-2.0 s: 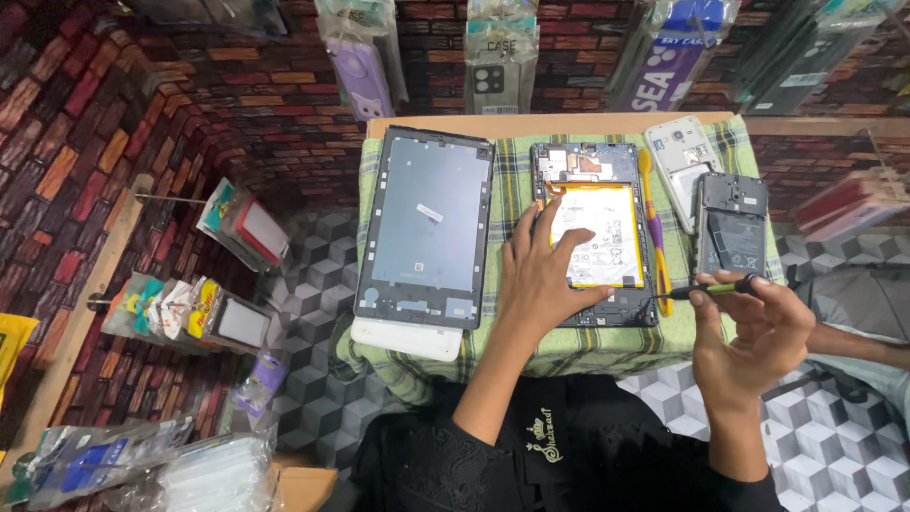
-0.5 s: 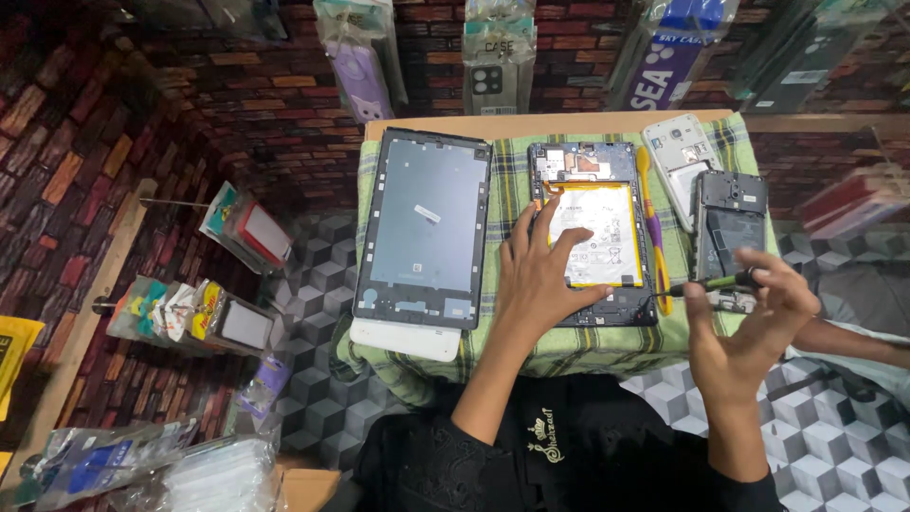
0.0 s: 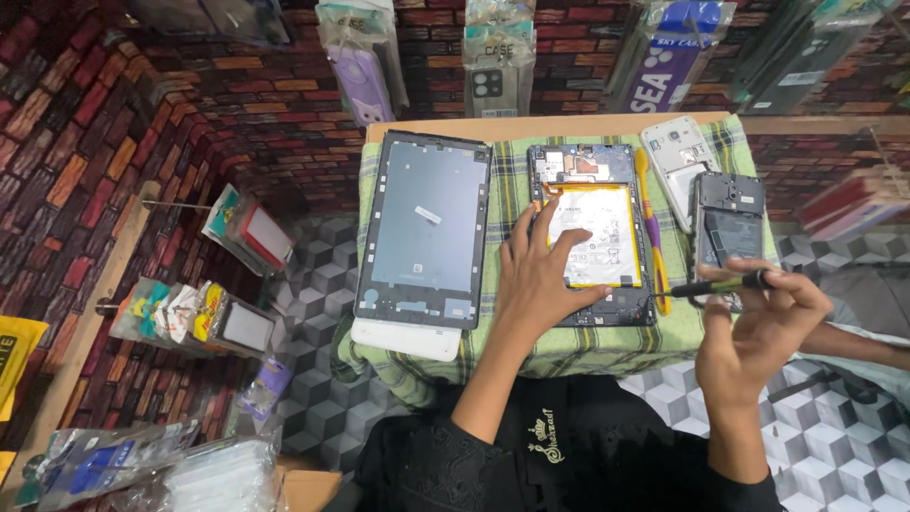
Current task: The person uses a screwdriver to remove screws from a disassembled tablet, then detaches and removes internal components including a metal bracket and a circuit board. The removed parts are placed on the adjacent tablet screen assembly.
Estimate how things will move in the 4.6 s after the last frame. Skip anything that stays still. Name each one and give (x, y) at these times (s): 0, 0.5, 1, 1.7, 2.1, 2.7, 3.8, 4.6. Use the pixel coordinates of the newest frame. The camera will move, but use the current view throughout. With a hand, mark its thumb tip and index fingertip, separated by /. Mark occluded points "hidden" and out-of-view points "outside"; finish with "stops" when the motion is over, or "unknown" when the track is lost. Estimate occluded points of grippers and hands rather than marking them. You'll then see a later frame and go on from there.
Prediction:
green and black screwdriver: (708, 287) (698, 281) (708, 286) (696, 282) (699, 279) (730, 285) (683, 284) (617, 289)
left hand: (606, 296)/(586, 240) (605, 294)/(586, 239) (603, 294)/(586, 241) (604, 295)/(584, 240) (602, 295)/(583, 241) (606, 301)/(599, 259) (472, 263)/(479, 251) (544, 295)/(552, 278)
right hand: (704, 291)/(768, 278) (680, 288)/(747, 271) (711, 302)/(768, 275) (678, 290)/(745, 266) (692, 288)/(754, 258) (705, 285)/(800, 283) (661, 290)/(743, 277) (600, 301)/(661, 273)

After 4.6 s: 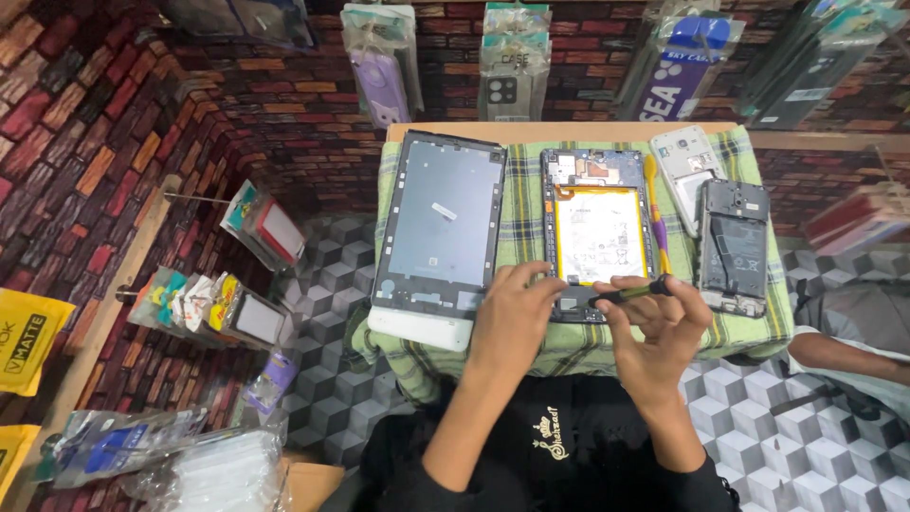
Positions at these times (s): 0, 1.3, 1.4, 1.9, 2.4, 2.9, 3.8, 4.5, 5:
green and black screwdriver: (623, 293) (599, 302) (599, 302) (640, 272) (642, 265) (658, 261) (665, 311) (656, 309) (644, 308)
left hand: (551, 297)/(559, 281) (559, 287)/(556, 277) (559, 287)/(557, 275) (560, 297)/(560, 282) (565, 291)/(567, 285) (452, 273)/(455, 257) (596, 307)/(588, 291) stops
right hand: (605, 305)/(666, 278) (583, 311)/(631, 285) (582, 313)/(632, 287) (632, 275)/(710, 243) (633, 269)/(712, 242) (649, 259)/(734, 250) (641, 319)/(717, 297) (635, 317)/(700, 297) (631, 324)/(680, 293)

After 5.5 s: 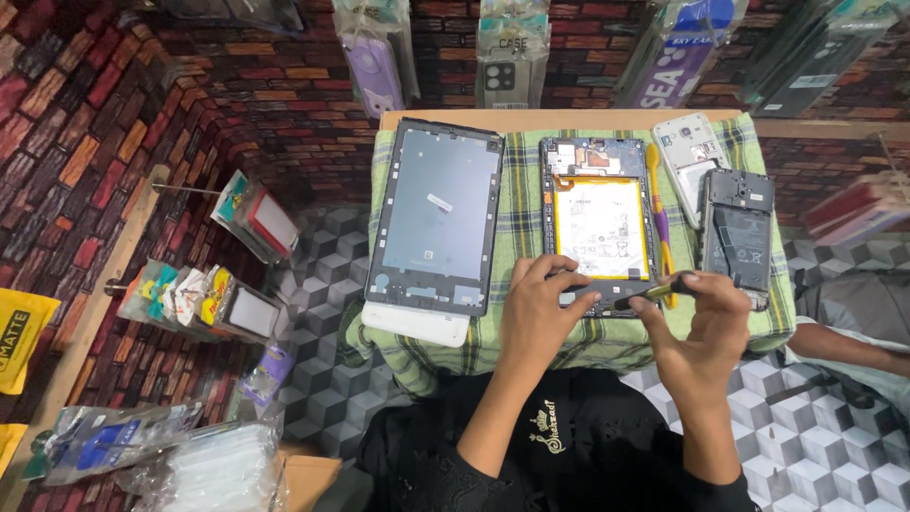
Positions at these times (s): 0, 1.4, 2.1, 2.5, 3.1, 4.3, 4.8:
green and black screwdriver: (647, 293) (646, 292) (643, 290) (642, 289) (691, 271) (691, 234) (690, 232)
left hand: (596, 298)/(585, 284) (599, 298)/(586, 284) (598, 297)/(585, 283) (599, 297)/(586, 281) (600, 319)/(599, 283) stops
right hand: (637, 303)/(693, 277) (633, 297)/(694, 271) (636, 297)/(685, 273) (630, 299)/(682, 266) (675, 275)/(767, 256) (688, 234)/(762, 215) (687, 234)/(763, 213)

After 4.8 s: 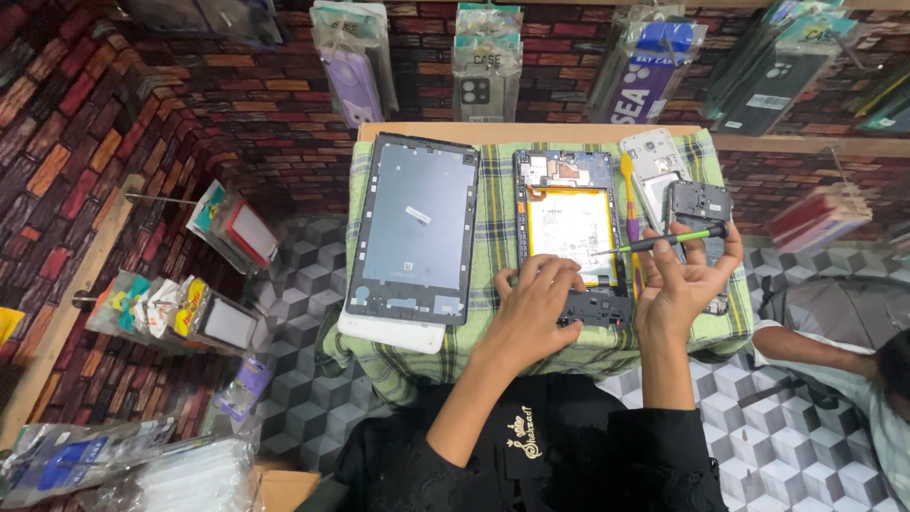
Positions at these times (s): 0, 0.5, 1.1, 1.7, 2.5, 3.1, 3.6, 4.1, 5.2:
black bracket plate: (589, 307) (561, 263) (419, 208) (422, 214) (425, 206) (412, 216) stops
left hand: (580, 329)/(576, 290) (564, 295)/(544, 240) (423, 230)/(407, 222) (423, 230)/(413, 226) (424, 224)/(413, 214) (561, 311)/(565, 293) (573, 314)/(569, 312) (573, 306)/(579, 299) (581, 317)/(559, 301)

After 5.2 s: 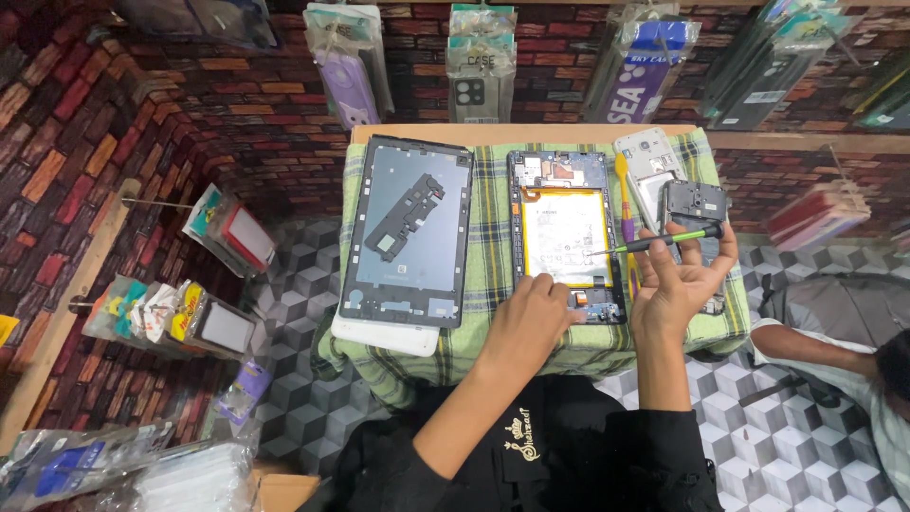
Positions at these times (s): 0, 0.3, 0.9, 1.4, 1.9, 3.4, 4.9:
green and black screwdriver: (655, 240) (655, 240) (661, 239) (663, 237) (668, 239) (658, 250) (636, 173)
blue circuit board: (594, 311) (590, 311) (491, 246) (409, 193) hidden (411, 204) (411, 204)
left hand: (579, 318)/(557, 302) (561, 321)/(560, 311) (517, 303)/(521, 295) (371, 216)/(381, 202) (453, 239)/(447, 217) (530, 196)/(538, 170) (526, 201)/(537, 177)
right hand: (653, 242)/(721, 221) (654, 241)/(721, 222) (662, 240)/(725, 222) (663, 241)/(727, 222) (666, 242)/(732, 223) (648, 256)/(726, 232) (625, 175)/(672, 154)

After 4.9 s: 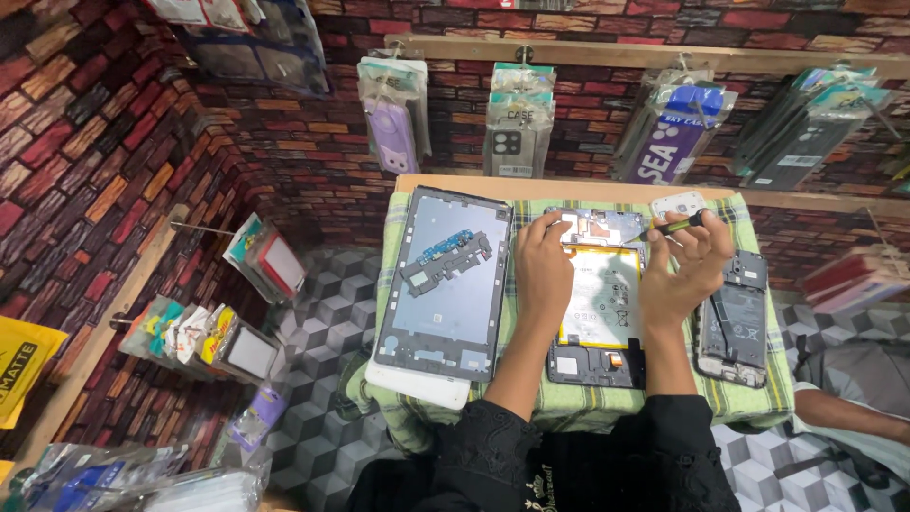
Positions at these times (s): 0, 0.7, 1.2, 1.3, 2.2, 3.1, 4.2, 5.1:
green and black screwdriver: (668, 228) (669, 222) (674, 230) (673, 238) (675, 234) (672, 237) (684, 245) (668, 238)
left hand: (554, 247)/(566, 224) (556, 247)/(562, 220) (559, 249)/(566, 221) (560, 247)/(567, 221) (560, 248)/(568, 224) (564, 246)/(566, 223) (590, 250)/(590, 237) (590, 250)/(592, 242)
right hand: (656, 228)/(706, 212) (653, 225)/(708, 203) (673, 230)/(720, 213) (680, 245)/(724, 225) (672, 237)/(722, 225) (669, 240)/(720, 230) (675, 241)/(737, 244) (658, 235)/(710, 227)

